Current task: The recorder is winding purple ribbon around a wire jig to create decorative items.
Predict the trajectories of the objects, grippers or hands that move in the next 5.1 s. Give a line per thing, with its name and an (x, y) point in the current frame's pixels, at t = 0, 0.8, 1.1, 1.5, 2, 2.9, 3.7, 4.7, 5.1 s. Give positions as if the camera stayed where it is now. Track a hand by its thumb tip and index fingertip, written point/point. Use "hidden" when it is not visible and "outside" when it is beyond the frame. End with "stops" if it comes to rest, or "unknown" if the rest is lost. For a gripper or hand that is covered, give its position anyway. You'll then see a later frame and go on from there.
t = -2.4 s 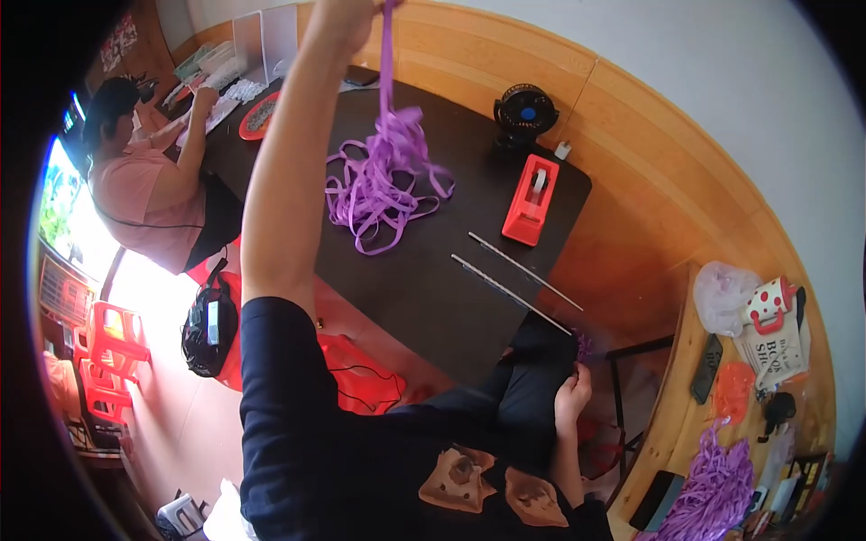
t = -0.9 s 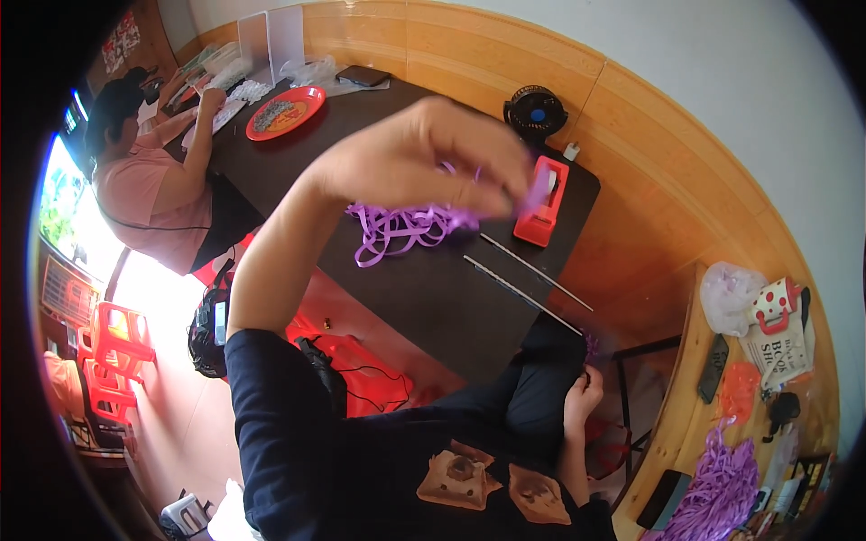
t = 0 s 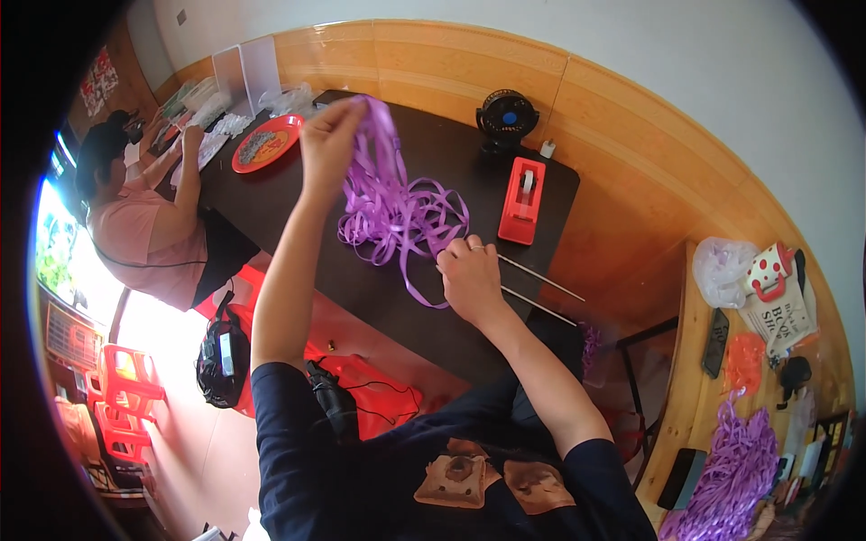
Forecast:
tangled bunch of purple ribbons: (390, 206) (372, 208) stops
single purple ribbon loop: hidden (482, 244) (550, 328) (600, 406) (656, 363) (577, 381) (573, 389) (555, 311) (542, 339)
left hand: (358, 109)/(362, 104) (403, 205)/(404, 197) (422, 204)/(422, 195) (559, 389)/(570, 390) (606, 399)/(630, 352) (560, 382)/(552, 396) (561, 386)/(572, 383) (547, 322)/(557, 321) (527, 376)/(539, 380)
right hand: (443, 269)/(448, 261) (514, 278)/(510, 276) (616, 328)/(616, 317) (700, 384)/(697, 377) (669, 401)/(663, 353) (603, 382)/(616, 365) (596, 372)/(601, 367) (565, 287)/(567, 279) (529, 352)/(525, 353)

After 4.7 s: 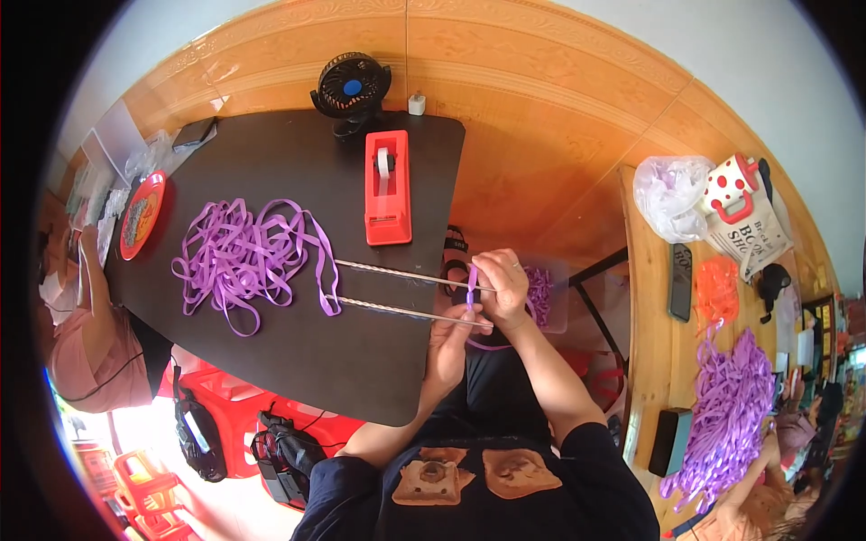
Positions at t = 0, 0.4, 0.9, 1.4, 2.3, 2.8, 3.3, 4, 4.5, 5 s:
single purple ribbon loop: (472, 300) (468, 332) (457, 348) (453, 353) (446, 348) (447, 337) (442, 343) (438, 346) (444, 353) (446, 354)
left hand: (467, 315)/(479, 309) (462, 380)/(477, 380) (444, 423)/(459, 423) (434, 423)/(454, 418) (429, 434)/(433, 424) (394, 389)/(397, 375) (411, 422)/(416, 396) (425, 396)/(423, 391) (438, 421)/(440, 413) (442, 420)/(444, 416)
right hand: (477, 268)/(476, 260) (460, 349)/(456, 350) (448, 401)/(447, 405) (444, 395)/(445, 402) (436, 396)/(442, 400) (441, 391)/(447, 392) (439, 381)/(445, 382) (430, 421)/(430, 410) (431, 430)/(428, 422) (435, 433)/(433, 427)

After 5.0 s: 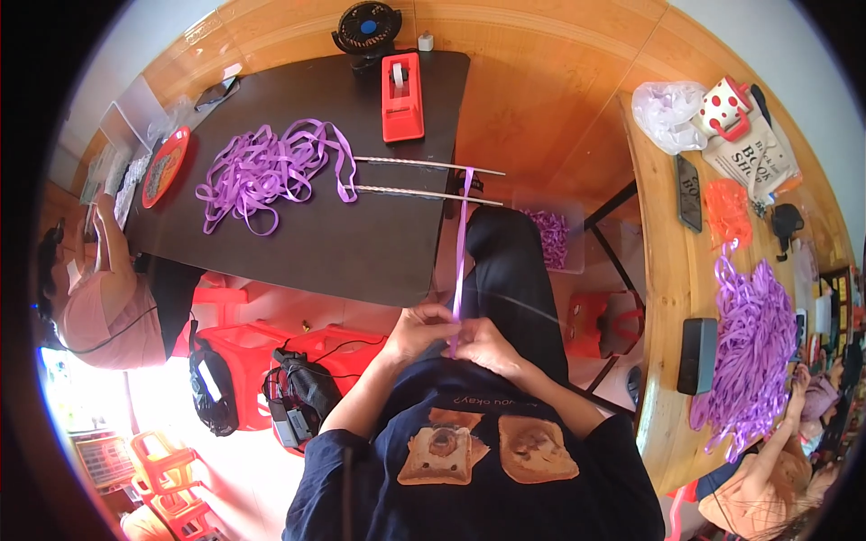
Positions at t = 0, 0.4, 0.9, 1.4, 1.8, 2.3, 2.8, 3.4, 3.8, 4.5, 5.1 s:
single purple ribbon loop: (460, 262) (494, 269) (548, 286) (542, 311) (532, 327) (522, 341) (521, 317) (514, 333) stops
left hand: (457, 332)/(458, 327) (496, 261)/(495, 259) (532, 240)/(538, 244) (526, 297)/(529, 303) (523, 324)/(520, 321) (516, 326)/(525, 334) (513, 328)/(517, 316) (501, 316)/(509, 329) (502, 322)/(510, 331) (508, 331)/(518, 340) (496, 331)/(502, 334)
right hand: (450, 351)/(448, 344) (495, 362)/(497, 352) (565, 354)/(571, 345) (540, 305)/(539, 293) (542, 322)/(540, 312) (537, 331)/(530, 320) (534, 320)/(534, 315) (545, 321)/(540, 309) (534, 319)/(530, 302) (529, 330)/(523, 323) (539, 318)/(535, 305)

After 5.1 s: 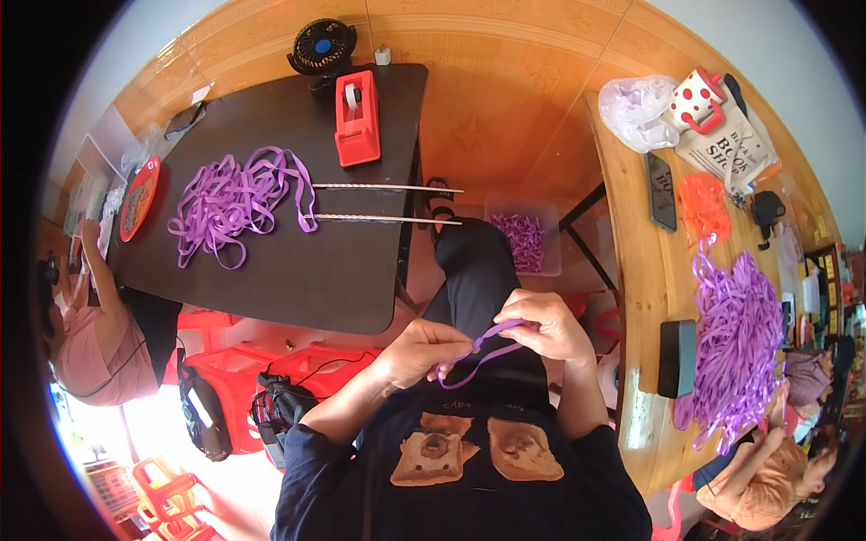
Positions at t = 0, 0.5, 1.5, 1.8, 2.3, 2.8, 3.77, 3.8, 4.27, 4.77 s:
single purple ribbon loop: (479, 350) (480, 345) (444, 226) (450, 260) (438, 277) (432, 283) (439, 280) (438, 278) (440, 276) (444, 273)
left hand: (465, 349)/(472, 351) (467, 350)/(475, 351) (444, 233)/(445, 226) (454, 287)/(456, 281) (421, 361)/(436, 355) (423, 365)/(436, 356) (434, 316)/(436, 308) (434, 317)/(436, 309) (434, 315)/(438, 310) (440, 315)/(444, 314)
right hand: (507, 333)/(501, 321) (509, 326)/(502, 317) (443, 190)/(441, 180) (439, 252)/(437, 245) (442, 317)/(436, 322) (426, 359)/(424, 369) (425, 372)/(430, 376) (425, 372)/(430, 376) (426, 370)/(441, 365) (433, 361)/(448, 354)

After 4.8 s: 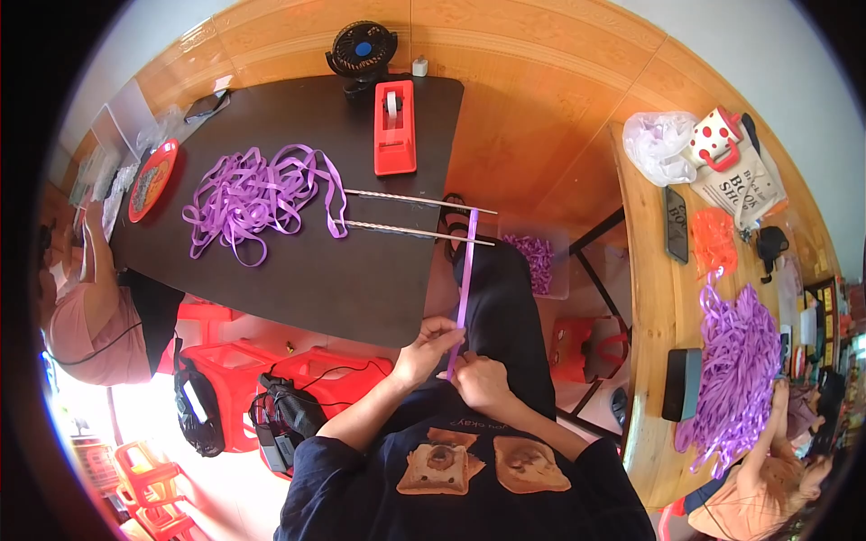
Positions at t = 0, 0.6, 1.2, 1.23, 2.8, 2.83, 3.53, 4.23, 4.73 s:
single purple ribbon loop: (464, 291) (468, 291) (468, 287) (468, 286) (489, 212) (489, 211) (468, 209) (466, 254) (465, 258)
left hand: (459, 332)/(462, 332) (459, 340)/(463, 340) (461, 343)/(463, 342) (462, 344)/(463, 343) (465, 233)/(473, 216) (464, 233)/(471, 217) (467, 227)/(462, 207) (466, 264)/(473, 259) (465, 268)/(471, 262)
right hand: (446, 376)/(460, 370) (479, 294)/(473, 280) (467, 306)/(466, 298) (466, 306)/(466, 299) (487, 169)/(485, 167) (485, 168)/(483, 166) (471, 211)/(468, 211) (460, 342)/(452, 345) (468, 333)/(469, 311)

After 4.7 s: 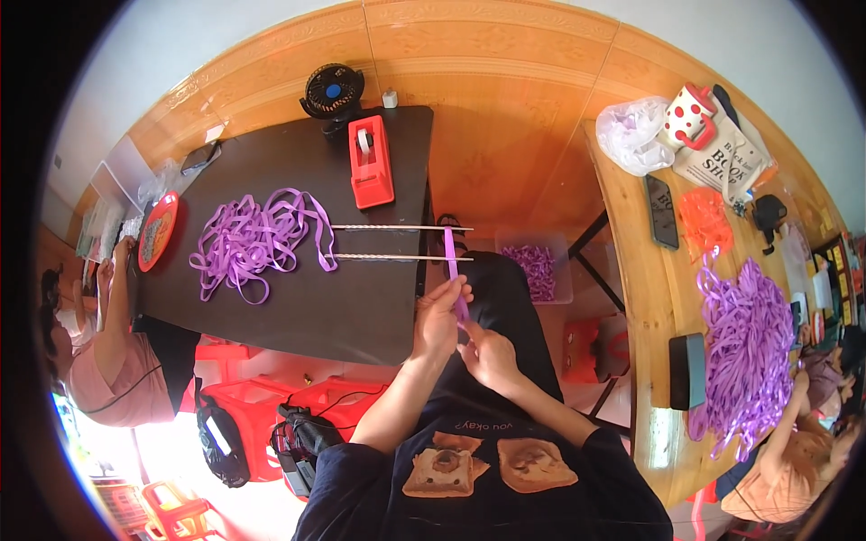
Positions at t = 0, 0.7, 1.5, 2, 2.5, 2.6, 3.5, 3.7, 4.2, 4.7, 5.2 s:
single purple ribbon loop: (455, 275) (452, 282) (454, 279) (457, 281) (453, 229) (455, 227) (450, 250) stops
left hand: (455, 284)/(460, 278) (451, 329)/(457, 322) (455, 338)/(467, 342) (450, 354)/(467, 351) (473, 304)/(477, 288) (464, 281)/(467, 268) (449, 257)/(454, 245) (445, 256)/(452, 242) (447, 253)/(454, 241) (440, 263)/(454, 263) (421, 250)/(456, 257)
right hand: (467, 346)/(465, 325) (457, 381)/(448, 347) (465, 326)/(456, 310) (459, 325)/(453, 316) (457, 203)/(460, 206) (451, 205)/(456, 209) (471, 270)/(464, 254) (455, 277)/(448, 264) (449, 274)/(446, 271) (450, 271)/(445, 277) (457, 272)/(453, 276)

